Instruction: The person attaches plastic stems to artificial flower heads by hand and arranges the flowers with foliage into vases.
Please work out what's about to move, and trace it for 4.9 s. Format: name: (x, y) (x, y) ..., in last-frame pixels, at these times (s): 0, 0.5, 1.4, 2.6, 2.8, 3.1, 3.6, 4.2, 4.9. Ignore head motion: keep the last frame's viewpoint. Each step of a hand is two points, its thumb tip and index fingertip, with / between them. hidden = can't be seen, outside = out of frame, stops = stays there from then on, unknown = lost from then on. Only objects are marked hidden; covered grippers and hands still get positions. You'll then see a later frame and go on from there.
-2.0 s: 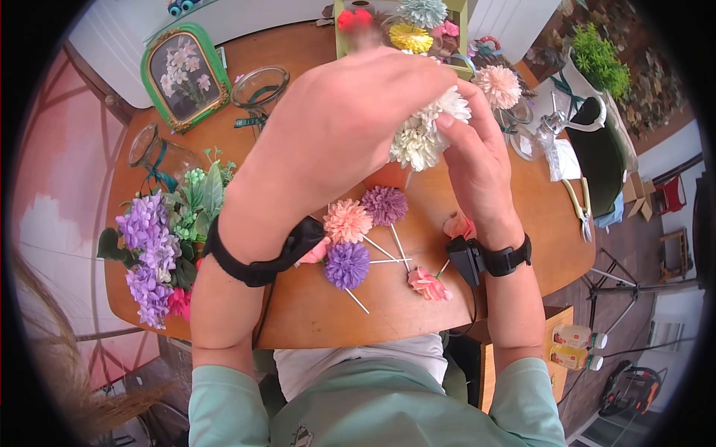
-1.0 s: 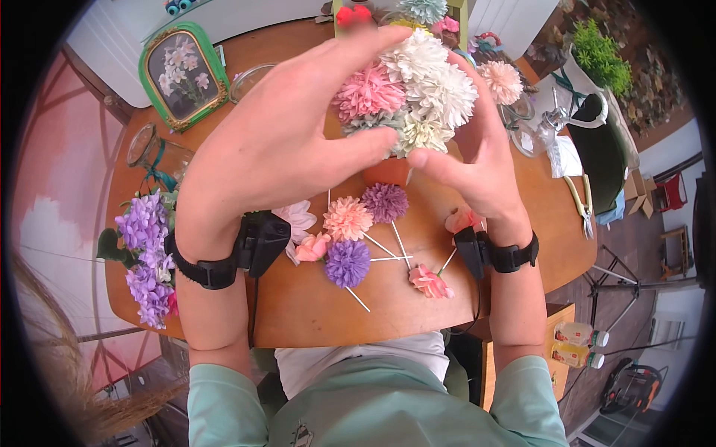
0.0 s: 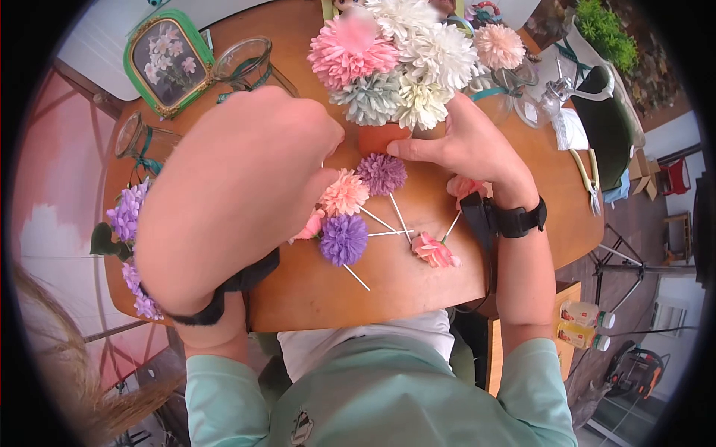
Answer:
orange pot of white and pink flowers: (383, 137) (389, 137) (382, 138) (383, 139) (394, 124) (384, 137) (384, 146) stops
pink rose with white stem: hidden hidden (211, 71) (395, 56) (349, 42) (349, 42) (349, 42) (354, 45) (361, 50)
pink rose with white stem: (433, 250) (433, 250) (433, 250) (433, 250) (433, 250) (433, 250) (473, 215) (581, 101) (551, 59)
left hand: (309, 164)/(310, 141) (346, 192)/(335, 173) (233, 62)/(226, 42) (364, 14)/(368, 2) (381, 109)/(368, 96) (434, 217)/(442, 196) (444, 210)/(441, 204) (432, 21)/outside (361, 68)/(367, 15)
right hand: (395, 147)/(395, 95) (396, 146)/(400, 113) (394, 147)/(402, 104) (405, 150)/(396, 104) (393, 159)/(393, 102) (436, 122)/(429, 91) (443, 113)/(434, 89) (504, 144)/(489, 19) (572, 44)/(541, 58)

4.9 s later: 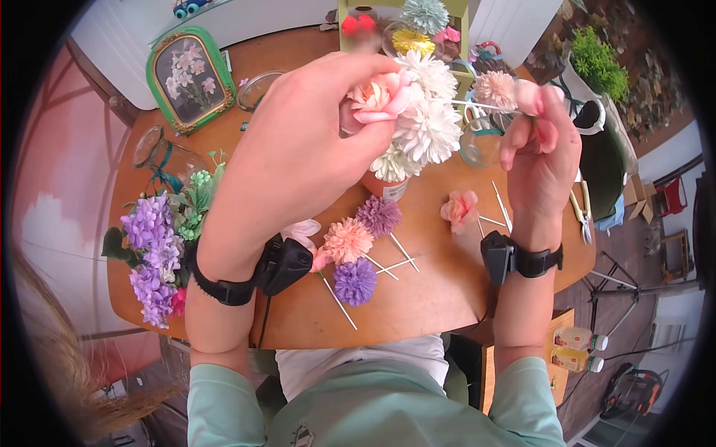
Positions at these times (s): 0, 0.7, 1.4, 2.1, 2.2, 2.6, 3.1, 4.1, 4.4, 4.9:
orange pot of white and pink flowers: (386, 184) (386, 186) (385, 186) (403, 149) stops
pink rose with white stem: (378, 98) (380, 100) (378, 106) (397, 63) stops
pink rose with white stem: (539, 112) (451, 83) (441, 90) (455, 60) (453, 62) stops
pink rose with white stem: (460, 210) (460, 210) (460, 210) (460, 210) (460, 210) (462, 205) (424, 237) stops
left hand: (380, 118)/(387, 70) (383, 123)/(389, 67) (334, 73)/(356, 46) (324, 97)/(353, 53) (325, 95)/(350, 55) (380, 201)/(378, 169) (380, 217)/(383, 183) (381, 223)/(386, 183) stops
right hand: (560, 94)/(531, 109) (470, 24)/(442, 34) (453, 128)/(449, 130) (397, 157)/(408, 132) (396, 159)/(408, 140) (470, 220)/(470, 185) (479, 206)/(481, 202) (508, 205)/(514, 200) (538, 203)/(544, 204) (507, 179)/(510, 178)

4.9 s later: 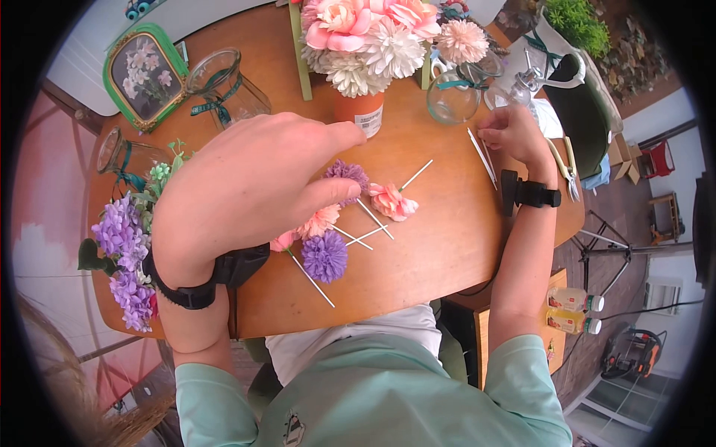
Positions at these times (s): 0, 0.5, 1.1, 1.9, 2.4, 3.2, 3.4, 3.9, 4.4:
pink rose with white stem: (390, 201) (390, 201) (390, 201) (390, 201) (390, 201) (396, 201) (394, 202) (391, 150) (422, 142)
right hand: (483, 136)/(486, 134) (480, 147)/(486, 144) (476, 141)/(475, 128) (476, 136)/(476, 129) (478, 137)/(480, 130) (399, 189)/(391, 178) (407, 181)/(398, 169) (454, 83)/(476, 49) (436, 174)/(417, 111)

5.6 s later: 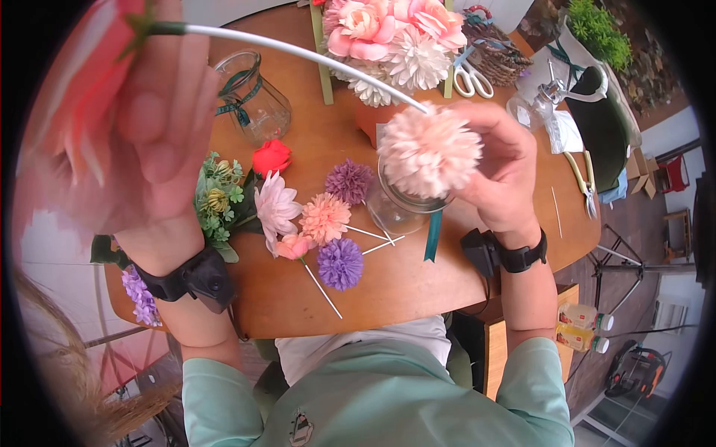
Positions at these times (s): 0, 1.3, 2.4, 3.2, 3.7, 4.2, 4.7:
pink rose with white stem: (78, 101) (387, 151) (387, 151) (418, 198) (425, 219) (391, 194) (391, 194)
small glass vase with teal ribbon: (403, 199) (401, 206) (410, 209) hidden hidden (416, 232) (416, 232)
pale pink pompom flower: (430, 151) (455, 149) (475, 153) (476, 149) (473, 148) (467, 152) (467, 157)
peach pompom flower: (326, 217) (317, 227) (455, 51) (428, 137) (409, 120) (396, 129) (397, 127)
mauve pompom flower: (350, 182) (350, 182) (350, 182) (350, 182) (350, 182) (350, 182) (320, 128)
left hand: (62, 94)/(150, 2) (325, 210)/(319, 187) (347, 65)/(382, 53) (353, 161)/(419, 136) (377, 234)/(412, 181) (299, 151)/(339, 105) (308, 136)/(324, 111)
right hand: (441, 180)/(437, 112) (483, 179)/(454, 99) (496, 174)/(476, 122) (479, 181)/(458, 101) (462, 191)/(427, 99) (453, 186)/(434, 105) (445, 189)/(430, 106)

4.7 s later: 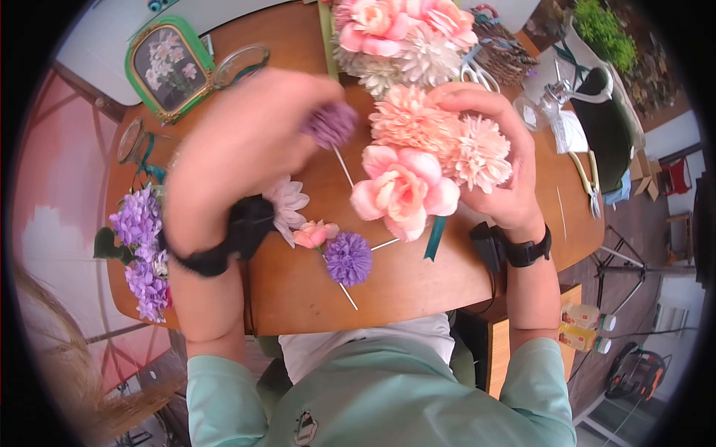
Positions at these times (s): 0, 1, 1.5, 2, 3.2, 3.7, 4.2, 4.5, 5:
pink rose with white stem: (403, 191) (403, 191) (403, 191) (376, 159) stops
pale pink pompom flower: (480, 154) (502, 164) (493, 157) (496, 169) (482, 158) (488, 160) (489, 166) (504, 179) (504, 164)
peach pompom flower: (414, 123) hidden hidden (431, 121) (416, 121) (422, 121) (416, 114) (413, 110) (407, 103)
mauve pompom flower: (330, 123) (461, 175) (446, 180) (440, 203) (431, 202) (437, 204) (435, 212) stops
violet pompom flower: (348, 258) (348, 258) (348, 258) (348, 258) (359, 265) (280, 201) (437, 103) (466, 146) (451, 145)
left hand: (318, 131)/(335, 106) (406, 230)/(483, 158) (391, 221)/(474, 123) (328, 160)/(394, 103) (348, 254)/(376, 239) (261, 360)/(345, 259) (360, 52)/(412, 82) (451, 133)/(435, 144) (317, 186)/(304, 174)
right hand: (456, 185)/(443, 103) (448, 213)/(441, 97) (451, 219)/(434, 105) (470, 214)/(449, 154) (461, 195)/(429, 100) (458, 208)/(432, 100) (452, 218)/(428, 103) (459, 217)/(432, 96) (466, 191)/(445, 104)

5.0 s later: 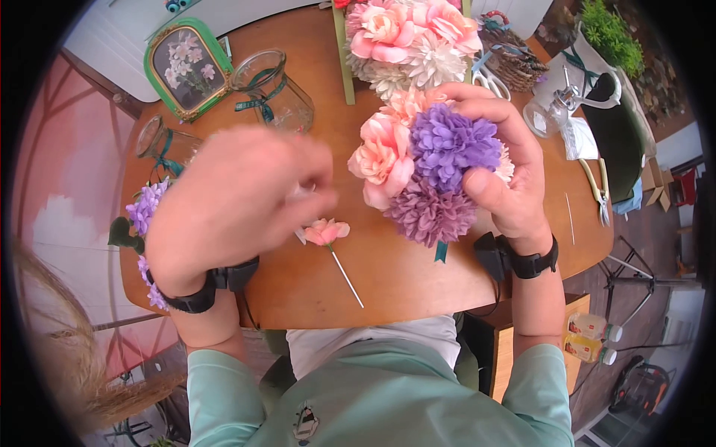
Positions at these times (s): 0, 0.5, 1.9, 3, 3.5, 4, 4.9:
orange pot of white and pink flowers: (403, 83) (403, 83) (403, 83) (403, 83) (403, 83) (403, 125) (409, 116)
pink rose with white stem: (381, 159) (381, 159) (411, 170) (407, 157) (508, 48) (501, 40) (507, 41)
small glass vase with teal ribbon: hidden hidden hidden (428, 235) (490, 131) (488, 124) (491, 124)
pale pink pompom flower: (503, 164) (501, 173) (501, 192) (495, 196) (545, 118) (537, 111) (540, 113)
mauve pompom flower: (431, 210) (421, 211) (448, 216) (433, 223) (504, 89) (496, 79) (501, 80)
violet pompom flower: (454, 146) (456, 143) (488, 143) (478, 154) (547, 81) (537, 72) (543, 75)
left hand: (328, 183)/(316, 171) (325, 233)/(342, 221) (378, 181)/(453, 137) (316, 145)/(350, 90) (339, 158)/(347, 115) (394, 156)/(411, 123) (416, 162)/(430, 118)
right hand: (466, 189)/(449, 108) (465, 197)/(453, 95) (517, 177)/(467, 83) (457, 218)/(434, 174) (479, 143)/(483, 112) (475, 144)/(484, 102) (480, 142)/(490, 103)

